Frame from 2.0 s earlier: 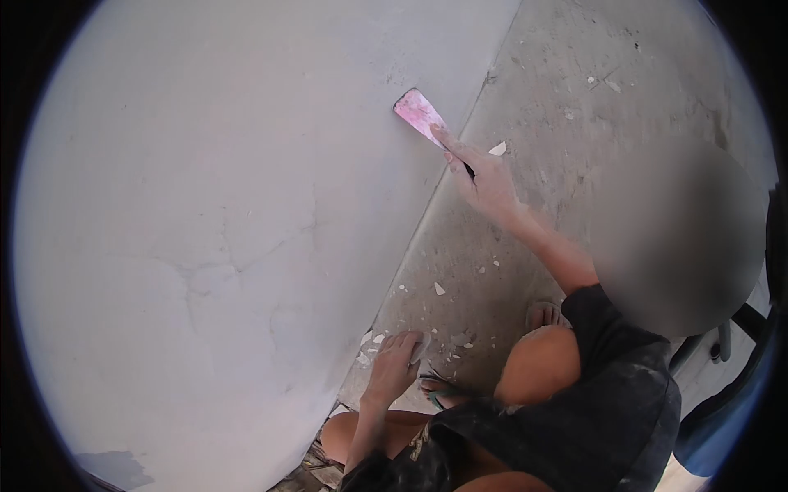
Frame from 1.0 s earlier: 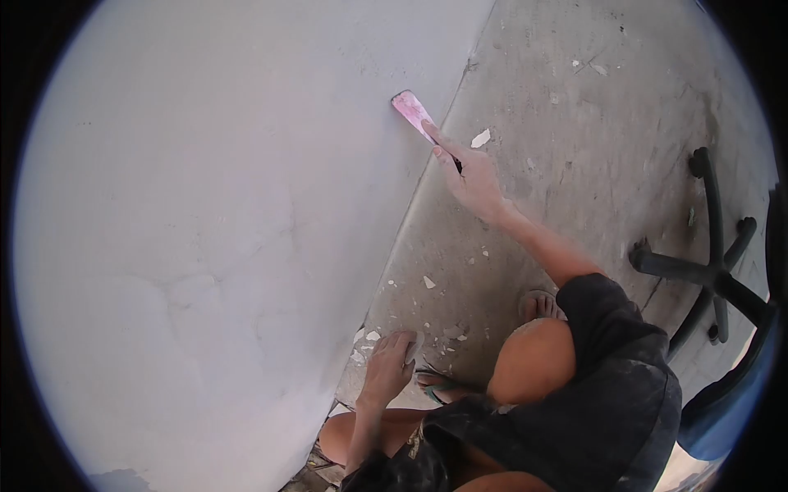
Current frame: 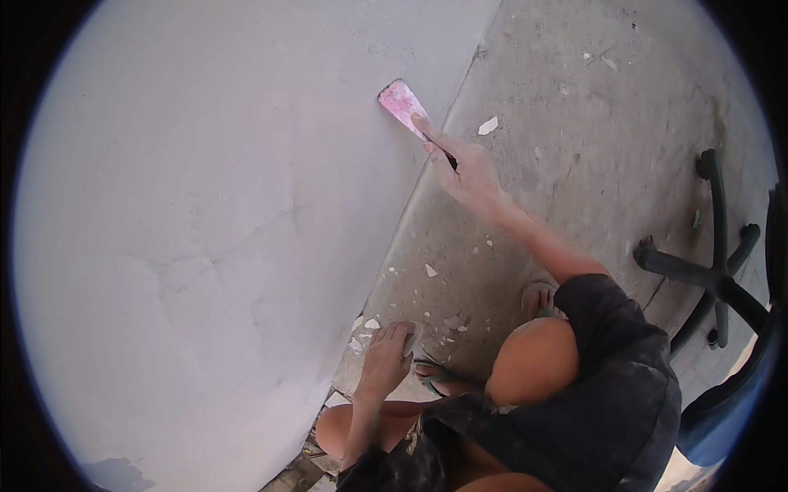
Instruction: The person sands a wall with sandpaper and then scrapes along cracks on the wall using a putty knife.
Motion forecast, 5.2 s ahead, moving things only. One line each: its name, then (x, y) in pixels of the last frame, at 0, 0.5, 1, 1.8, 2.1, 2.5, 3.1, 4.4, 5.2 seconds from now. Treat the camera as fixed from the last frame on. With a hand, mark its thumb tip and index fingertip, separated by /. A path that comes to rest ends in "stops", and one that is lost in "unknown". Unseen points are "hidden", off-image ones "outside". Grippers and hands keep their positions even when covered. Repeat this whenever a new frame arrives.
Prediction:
pink putty knife with black handle: (419, 123) (419, 133) (420, 122) (423, 120) (429, 125) (425, 128) (426, 113) (409, 196) (379, 201)
right hand: (431, 148)/(416, 114) (431, 157)/(416, 125) (432, 147)/(418, 114) (434, 142)/(419, 113) (443, 147)/(428, 120) (430, 141)/(417, 114) (435, 135)/(424, 108) (417, 211)/(403, 188) (392, 225)/(362, 209)

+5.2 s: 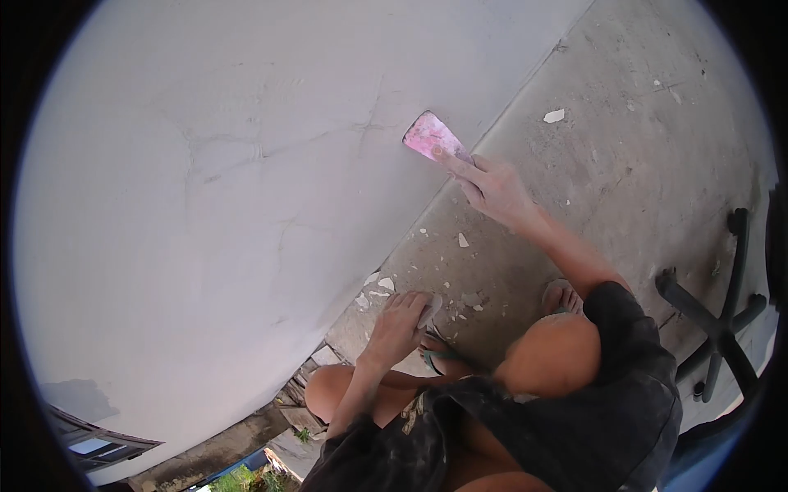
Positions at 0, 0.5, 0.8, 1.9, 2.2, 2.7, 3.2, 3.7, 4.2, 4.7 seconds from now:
pink putty knife with black handle: (449, 150) (433, 150) (433, 149) (441, 148) (447, 150) (437, 154) (437, 154) (410, 153) (434, 151) (426, 158)
left hand: (422, 321)/(430, 298) (419, 325)/(425, 300) (419, 326)/(425, 302) (416, 325)/(421, 300) (417, 326)/(424, 300) (417, 330)/(424, 305) (415, 327)/(423, 302) (419, 329)/(425, 304) (417, 331)/(423, 305) (415, 335)/(420, 309)
right hand: (454, 178)/(432, 152) (445, 182)/(417, 156) (448, 179)/(419, 155) (449, 174)/(424, 156) (448, 177)/(421, 159) (448, 180)/(421, 158) (443, 180)/(417, 162) (426, 180)/(397, 160) (443, 177)/(419, 153) (437, 188)/(412, 164)

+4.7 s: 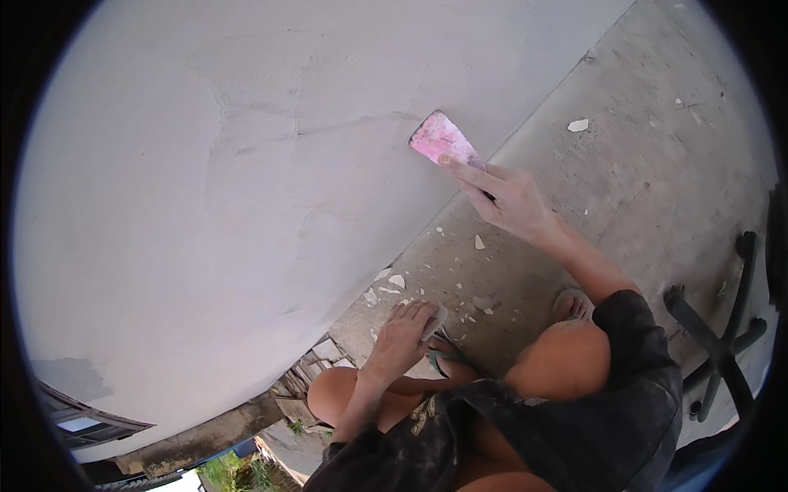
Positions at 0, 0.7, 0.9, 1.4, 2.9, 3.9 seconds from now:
pink putty knife with black handle: (458, 155) (450, 156) (448, 155) (450, 157) (435, 144) (467, 164)
folded piece of sandpaper: (435, 321) (438, 320) (439, 314) (458, 299) (437, 315) (403, 314)
left hand: (428, 334)/(436, 308) (431, 330)/(439, 306) (431, 324)/(441, 300) (450, 308)/(464, 283) (431, 325)/(439, 300) (400, 328)/(399, 300)
right hand: (466, 187)/(445, 159) (458, 188)/(437, 160) (454, 183)/(432, 161) (458, 186)/(435, 159) (446, 174)/(419, 146) (445, 149)/(450, 103)

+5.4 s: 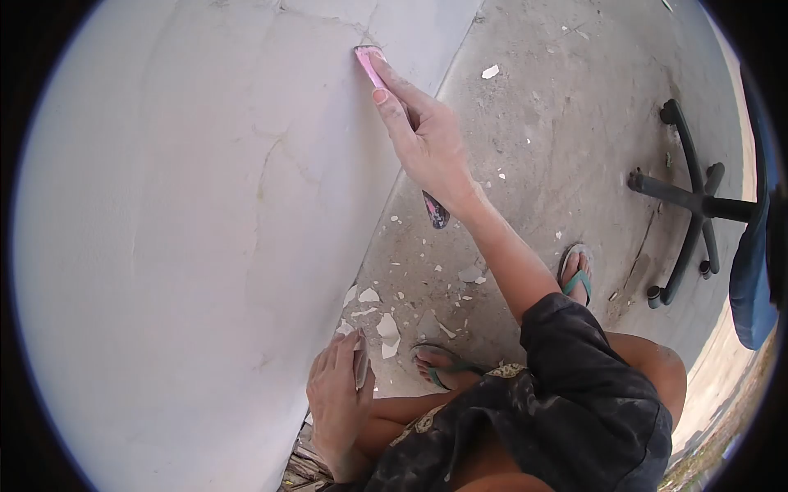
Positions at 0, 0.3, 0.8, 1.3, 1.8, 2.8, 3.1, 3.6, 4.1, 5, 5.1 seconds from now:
pink putty knife with black handle: (398, 118) (404, 84) (393, 115) (388, 121) (405, 79) (394, 116) (390, 129) (396, 110) (395, 97) (399, 106) (396, 120)
folded piece of sandpaper: (359, 360) (356, 372) (356, 381) (361, 397) (361, 391) (358, 392) (358, 395) (359, 396) (352, 404) (357, 394) (360, 395)
left hand: (361, 364)/(357, 335) (358, 378)/(351, 351) (357, 382)/(351, 354) (362, 401)/(353, 375) (367, 391)/(357, 364) (361, 393)/(348, 367) (363, 397)/(350, 370) (365, 398)/(352, 372) (357, 402)/(343, 378) (362, 397)/(348, 371) (365, 399)/(352, 373)
right hand: (377, 96)/(380, 61) (374, 62)/(378, 29) (369, 94)/(368, 58) (366, 97)/(369, 64) (383, 44)/(384, 17) (366, 91)/(368, 57) (363, 107)/(367, 68) (369, 86)/(373, 52) (373, 73)/(378, 42) (374, 91)/(375, 60) (372, 107)/(374, 73)

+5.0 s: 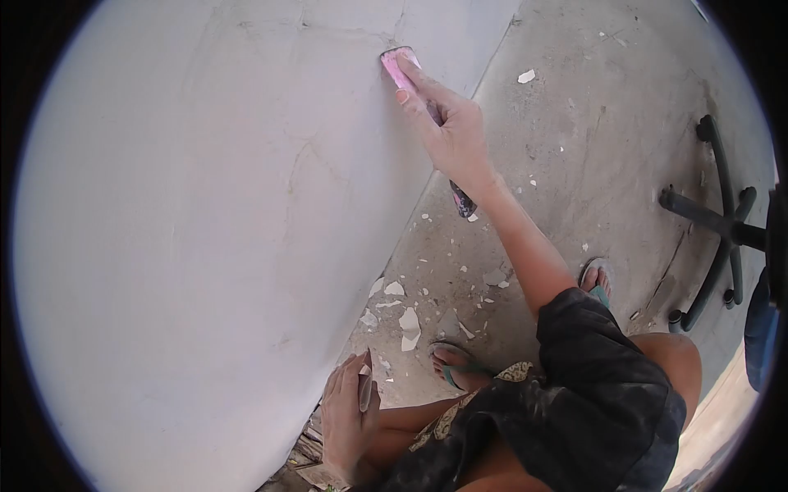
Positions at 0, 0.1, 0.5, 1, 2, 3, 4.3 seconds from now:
pink putty knife with black handle: (425, 113) (422, 127) (423, 116) (427, 127) (486, 103) (458, 60) (474, 133)
left hand: (370, 385)/(360, 359) (373, 387)/(364, 361) (370, 383)/(360, 357) (379, 387)/(372, 361) (377, 386)/(367, 358) (380, 399)/(369, 369) unknown
right hand: (400, 98)/(403, 66) (398, 113)/(402, 79) (396, 98)/(402, 61) (400, 118)/(400, 82) (490, 89)/(461, 101) (461, 48)/(449, 58) (474, 149)/(466, 110)

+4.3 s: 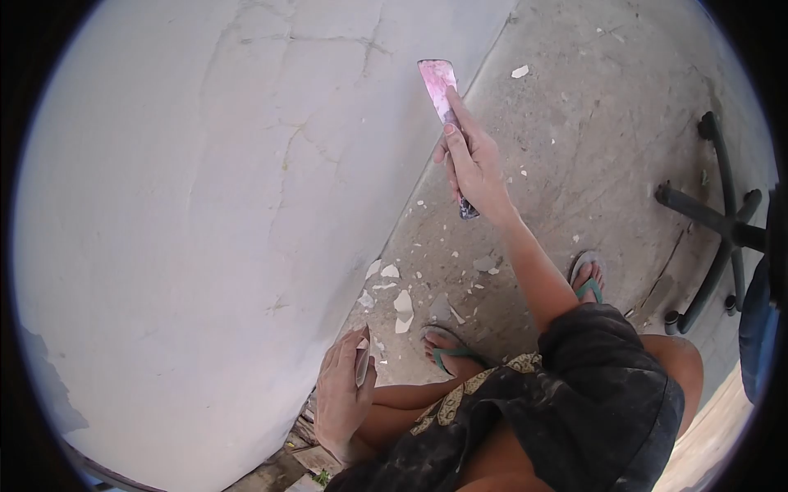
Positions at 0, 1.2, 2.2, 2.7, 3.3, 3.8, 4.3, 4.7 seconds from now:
pink putty knife with black handle: (448, 122) (410, 134) (404, 142) (401, 142) (394, 145) (402, 114) (402, 132) (394, 150)
right hand: (447, 136)/(443, 101) (403, 143)/(396, 119) (391, 141)/(382, 113) (388, 137)/(377, 112) (376, 101)/(366, 78) (387, 120)/(377, 96) (387, 130)/(376, 107) (381, 154)/(373, 129)

